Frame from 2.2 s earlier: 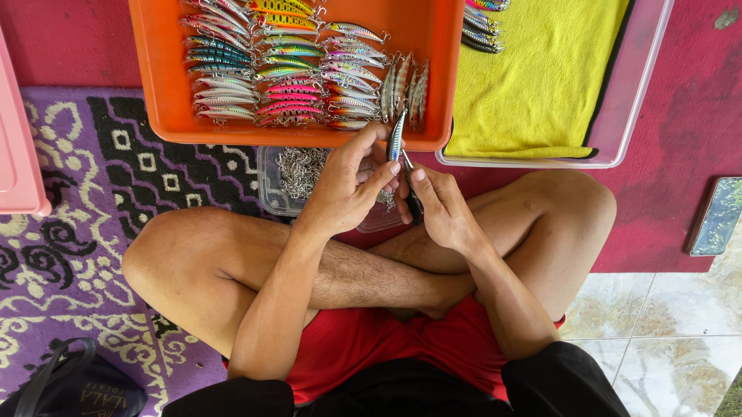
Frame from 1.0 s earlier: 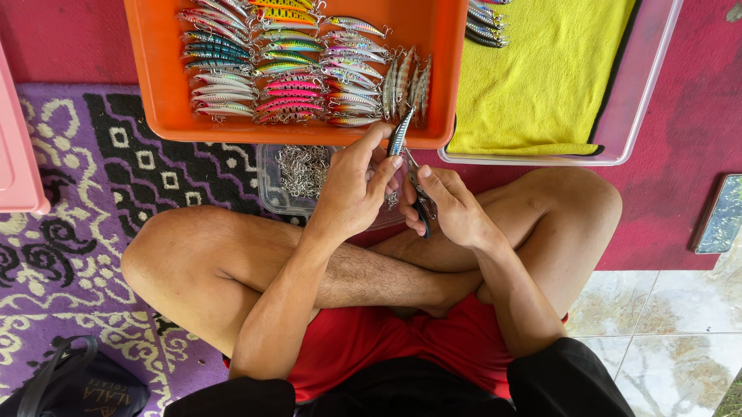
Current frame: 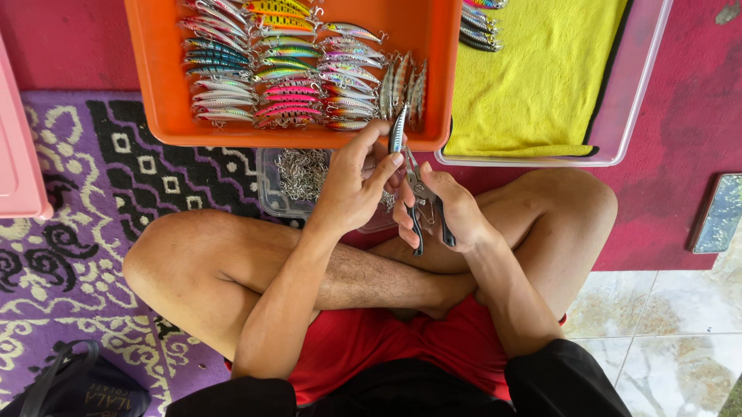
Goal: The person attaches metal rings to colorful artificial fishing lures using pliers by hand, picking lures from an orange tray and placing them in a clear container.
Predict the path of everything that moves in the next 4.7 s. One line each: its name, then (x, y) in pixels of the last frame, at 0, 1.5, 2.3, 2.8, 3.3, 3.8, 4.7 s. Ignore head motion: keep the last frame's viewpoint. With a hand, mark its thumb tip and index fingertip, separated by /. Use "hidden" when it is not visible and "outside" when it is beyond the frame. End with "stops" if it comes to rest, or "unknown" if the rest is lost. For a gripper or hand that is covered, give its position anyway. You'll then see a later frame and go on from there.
black-handled metal pliers: (421, 195) (422, 194) (424, 192) (413, 162) (414, 161) (417, 185) (413, 182)
black and silver fishing lure: (398, 131) (400, 127) (401, 128) (399, 130) (393, 127) (335, 32) (372, 14)
left hand: (397, 155)/(403, 136) (401, 152)/(405, 135) (401, 152)/(406, 136) (403, 156)/(408, 138) (389, 148)/(395, 124) (328, 44)/(322, 34) (361, 20)/(364, 13)
right hand: (423, 166)/(407, 206) (427, 164)/(409, 205) (431, 163)/(413, 206) (421, 167)/(420, 195) (416, 164)/(414, 198) (406, 187)/(418, 189) (409, 196)/(413, 170)

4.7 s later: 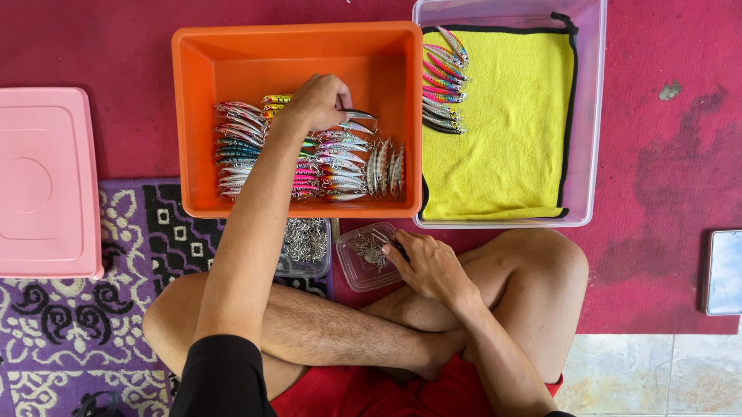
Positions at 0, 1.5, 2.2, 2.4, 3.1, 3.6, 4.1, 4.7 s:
black-handled metal pliers: (392, 244) (388, 248) (388, 248) (388, 248) (390, 250) (390, 251) (393, 251) (479, 118)
black and silver fishing lure: (441, 127) (441, 127) (441, 127) (441, 127) (441, 127) (441, 127) (441, 127) (452, 115)
left hand: (347, 119)/(350, 114) (335, 120)/(340, 113) (334, 120)/(342, 115) (334, 118)/(342, 115) (328, 123)/(343, 120) (331, 124)/(342, 120) (330, 124)/(340, 116) (356, 215)/(363, 189)
right hand: (390, 256)/(390, 234) (381, 253)/(390, 251) (387, 252)/(394, 251) (386, 254)/(394, 252) (387, 254)/(395, 253) (386, 254)/(395, 253) (388, 257)/(399, 256) (468, 127)/(474, 123)

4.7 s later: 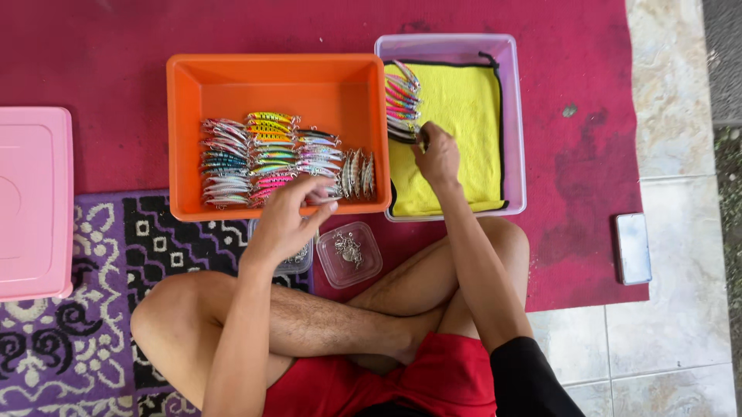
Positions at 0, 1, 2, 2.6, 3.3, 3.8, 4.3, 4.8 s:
black-handled metal pliers: (423, 139) (375, 260) (358, 262) (375, 268) (377, 267) (379, 265) (378, 263) (375, 258)
black and silver fishing lure: (402, 138) (288, 183) (297, 188) (306, 196) (320, 224) (315, 229) stops
left hand: (333, 203)/(337, 183) (292, 200)/(287, 177) (294, 201)/(295, 182) (299, 207)/(306, 192) (332, 234)/(331, 236) (342, 245)/(349, 233) (346, 240)/(349, 226) (342, 232)/(346, 220)
right hand: (416, 146)/(420, 143) (363, 278)/(372, 260) (344, 278)/(349, 262) (363, 286)/(361, 275) (382, 285)/(358, 270) (387, 282)/(359, 267) (386, 281)/(359, 266) (380, 274)/(357, 257)

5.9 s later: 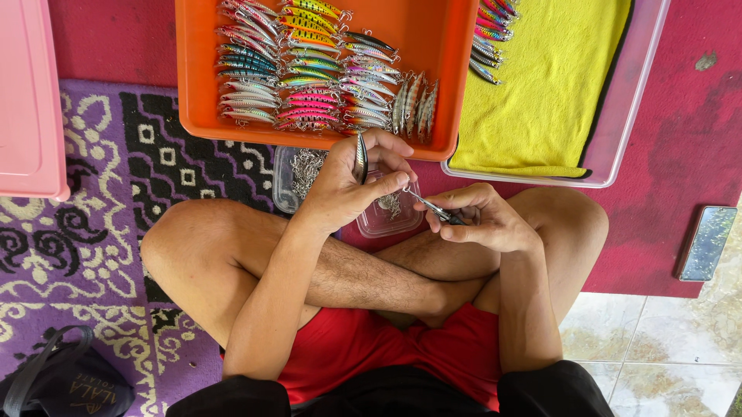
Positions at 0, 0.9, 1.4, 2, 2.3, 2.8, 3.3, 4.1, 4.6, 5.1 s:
black-handled metal pliers: (441, 213) (462, 172) (457, 171) (456, 170) (456, 169) (455, 169) (467, 196) (449, 179) (415, 196) (414, 195)
black and silver fishing lure: (361, 158) (381, 163) (387, 166) (382, 163) (379, 162) (379, 161) (380, 160) (367, 149) stops
small metal hook with ring: (408, 186) (429, 176) (426, 176) (426, 178) (425, 175) (428, 172) (430, 180) (418, 166) stops
left hand: (409, 180)/(410, 151) (433, 172)/(433, 156) (429, 175)/(439, 165) (431, 179)/(436, 167) (433, 178)/(439, 165) (432, 175)/(429, 159) (430, 182)/(427, 160) (414, 163)/(408, 139) (420, 166)/(411, 135) (411, 163)/(405, 137)
right hand: (437, 234)/(414, 207) (427, 181)/(443, 169) (423, 178)/(436, 168) (423, 180)/(434, 168) (424, 180)/(434, 166) (422, 179)/(435, 167) (428, 180)/(443, 181) (453, 187)/(427, 188) (426, 189)/(395, 199) (429, 189)/(398, 204)

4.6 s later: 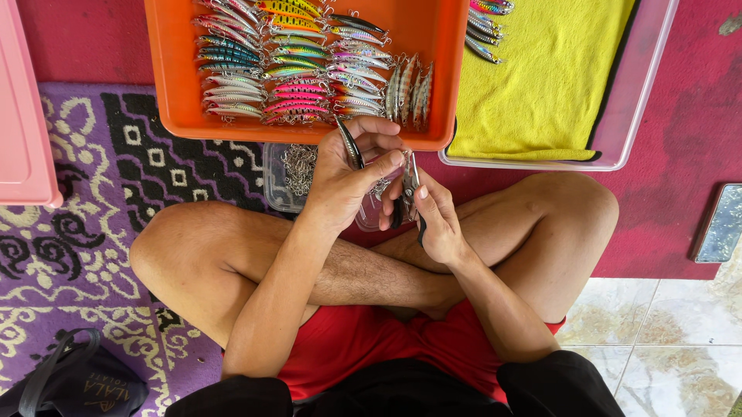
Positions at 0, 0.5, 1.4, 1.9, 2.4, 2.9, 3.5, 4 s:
black-handled metal pliers: (409, 191) (408, 190) (419, 173) (421, 171) (419, 171) (430, 175) (422, 181) (419, 154)
black and silver fishing lure: (349, 144) (351, 142) (374, 127) (390, 149) (385, 152) (384, 151) (384, 150) (388, 146)
small metal hook with ring: (407, 156) (408, 154) (412, 135) (417, 133) (413, 135) (412, 138) (413, 130) (411, 132)
left hand: (411, 160)/(401, 128) (404, 157)/(397, 128) (372, 133)/(399, 119) (401, 144)/(419, 120) (398, 142)/(415, 127) (397, 140)/(415, 126) (394, 136)/(416, 129) (396, 138)/(414, 118)
right hand: (420, 184)/(389, 194) (424, 183)/(393, 199) (426, 166)/(400, 185) (428, 162)/(400, 184) (424, 163)/(397, 186) (434, 162)/(415, 190) (430, 161)/(405, 185) (426, 162)/(417, 171)

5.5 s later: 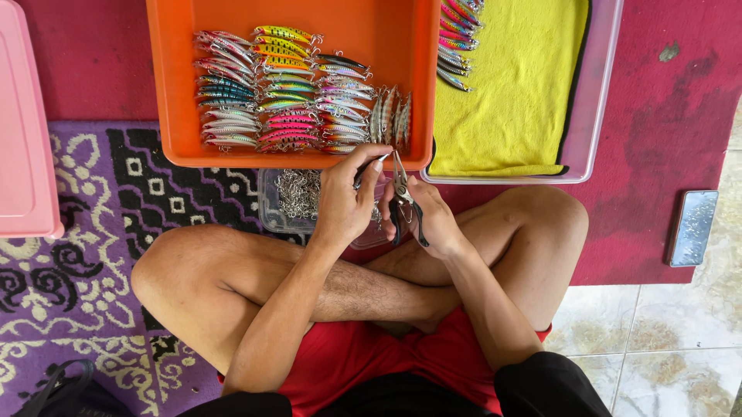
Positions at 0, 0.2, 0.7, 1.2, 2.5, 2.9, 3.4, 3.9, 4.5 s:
black-handled metal pliers: (402, 195) (404, 194) (407, 192) (398, 173) (402, 216) (393, 212) (402, 215) (420, 217) (422, 215)
black and silver fishing lure: (369, 168) (368, 168) (371, 167) (374, 167) (348, 156) (351, 158) (348, 162) (360, 181) (355, 174)
small metal hook with ring: (393, 152) (394, 152) (395, 153) (391, 158) hidden hidden (365, 147) (381, 172) (375, 156)
small metal hook with ring: hidden hidden hidden hidden hidden hidden (372, 205) (389, 195) (388, 190)
left hand: (374, 159)/(394, 146) (380, 161)/(398, 149) (383, 161)/(400, 147) (378, 164)/(390, 152) (356, 154)/(364, 140) (358, 155)/(367, 140) (360, 174)/(362, 141) (379, 191)/(382, 151) (382, 195)/(383, 146)
right hand: (410, 176)/(385, 196) (413, 175)/(390, 197) (416, 175)/(397, 199) (405, 179)/(397, 192) (391, 216)/(403, 214) (385, 214)/(398, 210) (398, 212)/(409, 235) (419, 206)/(413, 232) (418, 202)/(413, 228)

